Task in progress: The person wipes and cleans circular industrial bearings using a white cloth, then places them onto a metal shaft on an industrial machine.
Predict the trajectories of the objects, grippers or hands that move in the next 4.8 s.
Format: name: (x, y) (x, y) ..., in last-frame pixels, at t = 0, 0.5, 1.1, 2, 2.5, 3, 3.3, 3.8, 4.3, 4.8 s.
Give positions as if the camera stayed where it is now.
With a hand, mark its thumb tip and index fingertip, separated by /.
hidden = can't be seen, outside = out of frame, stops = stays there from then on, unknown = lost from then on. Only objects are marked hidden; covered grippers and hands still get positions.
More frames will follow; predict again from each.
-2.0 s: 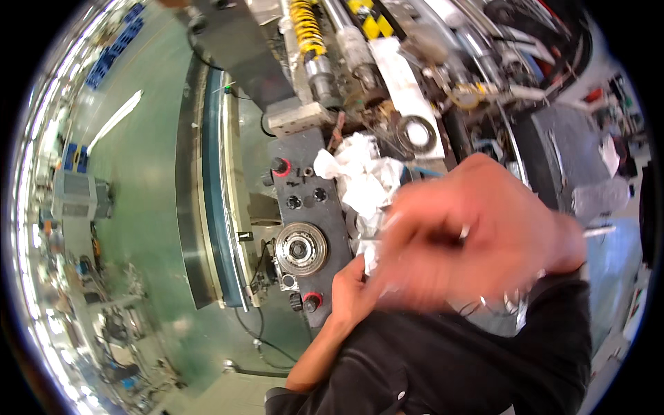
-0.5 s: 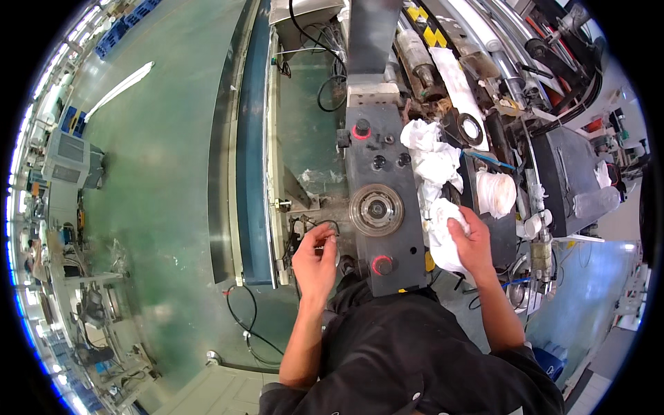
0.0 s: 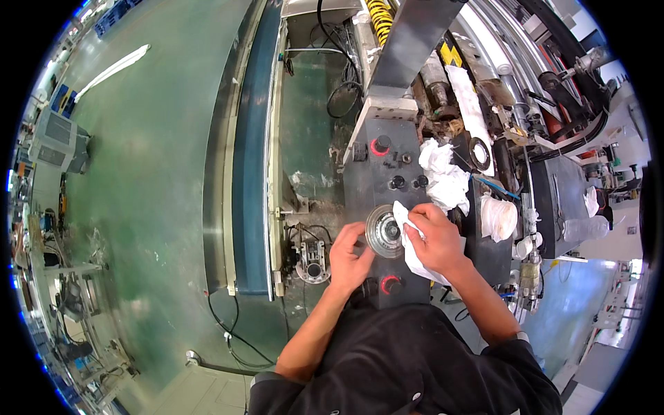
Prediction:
round metal bearing assembly: (389, 230) (406, 224) (421, 233) (371, 250) (367, 246) (364, 247) (358, 247) (337, 251) (336, 269) (341, 263)
flat metal ring: (388, 232) (412, 224) (431, 228) (422, 258) (423, 252) (428, 248) (438, 239) (426, 238) stops
white wiping cloth: (417, 247) (429, 246) (437, 257) (439, 270) (441, 266) (445, 264) (450, 260) (432, 263) (474, 259) (476, 262)
left hand: (375, 243)/(370, 226) (403, 241)/(402, 216) (412, 237)/(411, 218) (346, 254)/(367, 226) (338, 245)/(363, 228) (342, 251)/(360, 230) (337, 249)/(354, 231) (318, 253)/(335, 236) (310, 251)/(332, 245) (324, 248)/(340, 244)
right hand: (411, 229)/(410, 217) (424, 226)/(424, 217) (453, 228)/(435, 228) (442, 247)/(436, 252) (440, 238)/(433, 244) (449, 239)/(446, 245) (453, 246)/(456, 242) (421, 271)/(429, 256) (504, 235)/(489, 229) (502, 248)/(498, 230)

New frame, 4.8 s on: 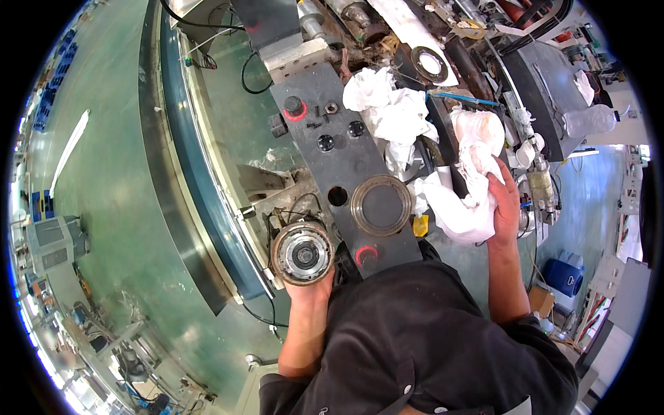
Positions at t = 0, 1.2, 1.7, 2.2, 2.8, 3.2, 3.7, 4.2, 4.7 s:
round metal bearing assembly: (303, 253) (348, 249) (363, 240) (358, 259) (351, 250) (370, 277) (364, 277) (368, 260) (378, 289)
white wiping cloth: (464, 200) (365, 231) (388, 228) (371, 243) (358, 289) (385, 254) (388, 256) (381, 306) (369, 271)
left hand: (283, 243)/(297, 232) (328, 231)/(322, 227) (351, 237)/(349, 223) (379, 264)/(354, 236) (365, 266)/(353, 239) (396, 292)/(381, 255) (398, 302)/(381, 255) (403, 291)/(376, 252) (402, 285)/(367, 257)
right hand: (491, 176)/(482, 153) (347, 228)/(352, 211) (359, 196)/(354, 194) (354, 222)/(360, 209) (360, 290)/(351, 271) (372, 243)/(368, 228) (381, 250)/(371, 231) (393, 297)/(372, 284) (368, 268)/(360, 251)

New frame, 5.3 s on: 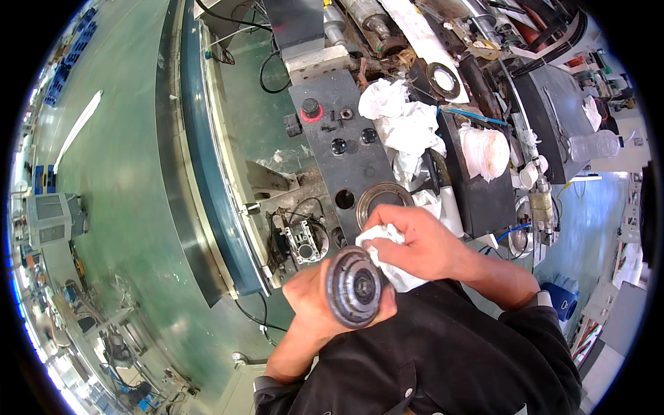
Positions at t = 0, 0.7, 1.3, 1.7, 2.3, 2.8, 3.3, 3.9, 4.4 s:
round metal bearing assembly: (355, 287) (325, 270) (338, 261) (340, 256) (330, 254) (347, 266) (363, 289) (340, 260) (389, 267)
white wiping cloth: (392, 256) (424, 236) (408, 230) (366, 214) (397, 241) (404, 258) (402, 255) (394, 250) (416, 224)
left hand: (390, 288)/(362, 257) (372, 311)/(359, 252) (388, 295)/(369, 248) (365, 291)/(353, 236) (377, 280)/(367, 230) (390, 291)/(383, 241) (392, 317)/(389, 264) (383, 285)/(376, 231) (369, 279)/(377, 229)
right hand: (372, 249)/(370, 238) (415, 200)/(383, 218) (399, 202)/(403, 183) (382, 231)/(366, 184) (400, 257)/(392, 217) (395, 265)/(380, 248) (395, 259)/(378, 252) (392, 247)/(373, 245) (408, 228)/(398, 229)

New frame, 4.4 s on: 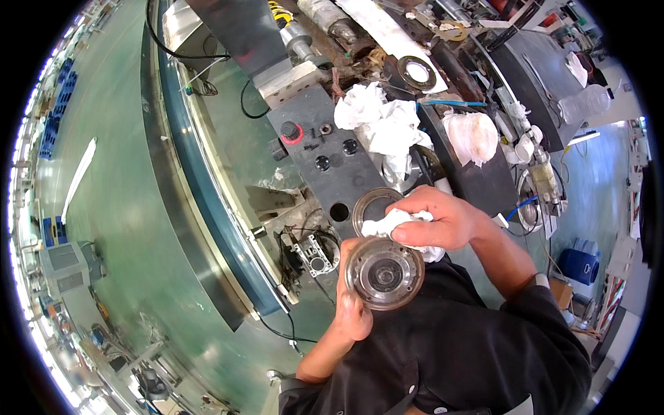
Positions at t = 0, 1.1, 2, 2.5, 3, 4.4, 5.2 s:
round metal bearing assembly: (385, 274) (347, 260) (336, 254) (347, 249) (367, 251) (376, 253) (379, 272)
white wiping cloth: (405, 228) (389, 232) (396, 210) (389, 216) (406, 214) (430, 225) (420, 226)
left hand: (363, 289)/(370, 238) (333, 262)/(332, 230) (317, 263)/(326, 232) (330, 258)/(334, 224) (382, 253)/(369, 227) (401, 261)/(371, 215) (396, 279)/(393, 241)
right hand: (396, 234)/(389, 236) (386, 251)/(372, 238) (398, 221)/(385, 195) (386, 229)/(377, 202) (393, 224)/(382, 213) (409, 234)/(400, 230) (402, 254)/(384, 242)

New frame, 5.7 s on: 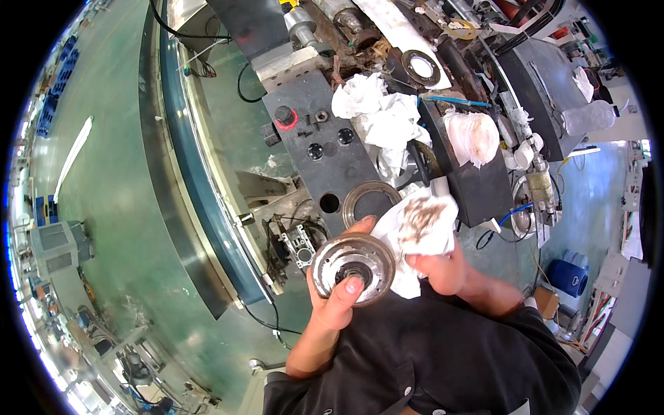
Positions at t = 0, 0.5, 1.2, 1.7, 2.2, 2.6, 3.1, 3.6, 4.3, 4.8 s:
round metal bearing assembly: (353, 270) (349, 265) (351, 265) (370, 255) (343, 255) (366, 256) (369, 263) (383, 270) (414, 271) (394, 264)
white wiping cloth: (419, 230) (408, 223) (414, 232) (427, 217) (422, 229) (421, 215) (404, 196) (433, 205) (384, 203) (435, 186)
left hand: (362, 283)/(361, 225) (364, 276)/(343, 220) (356, 274)/(344, 219) (398, 288)/(365, 204) (352, 262)/(358, 217) (323, 239)/(367, 223) (330, 278)/(383, 238) (310, 217)/(405, 216) (380, 210)/(431, 232) (330, 207)/(424, 219)
right hand: (408, 253)/(396, 237) (389, 252)/(380, 241) (385, 251)/(374, 236) (401, 236)/(386, 220) (411, 232)/(404, 213) (393, 233)/(383, 211) (386, 206)/(379, 192) (396, 231)/(387, 201) (383, 213)/(365, 206) (441, 173)/(417, 173)

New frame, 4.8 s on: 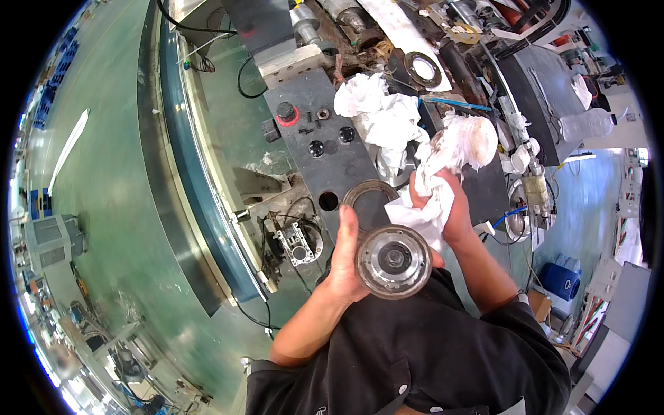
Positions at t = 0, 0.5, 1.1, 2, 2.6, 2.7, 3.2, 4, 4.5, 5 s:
round metal bearing assembly: (393, 262) (374, 242) (381, 244) (345, 224) (366, 240) (357, 234) (327, 206) (353, 226) (374, 234) (348, 212)
white wiping cloth: (434, 187) (402, 213) (376, 192) (384, 195) (354, 198) (346, 188) (369, 200) (376, 194) (360, 183) (391, 175)
left hand: (331, 204)/(423, 219) (384, 257)/(373, 203) (355, 248)/(361, 205) (339, 228)/(319, 203) (363, 232)/(363, 211) (347, 223)/(350, 202) (319, 212)/(317, 191) (329, 237)/(329, 203) (371, 222)/(374, 213) (339, 212)/(334, 187)
right hand: (440, 174)/(416, 173) (413, 201)/(391, 199) (387, 197)/(378, 205) (390, 204)/(371, 186) (364, 193)/(354, 205) (354, 182)/(339, 197) (371, 215)/(354, 200) (383, 191)/(369, 198) (374, 186)/(364, 197) (399, 185)/(372, 173)

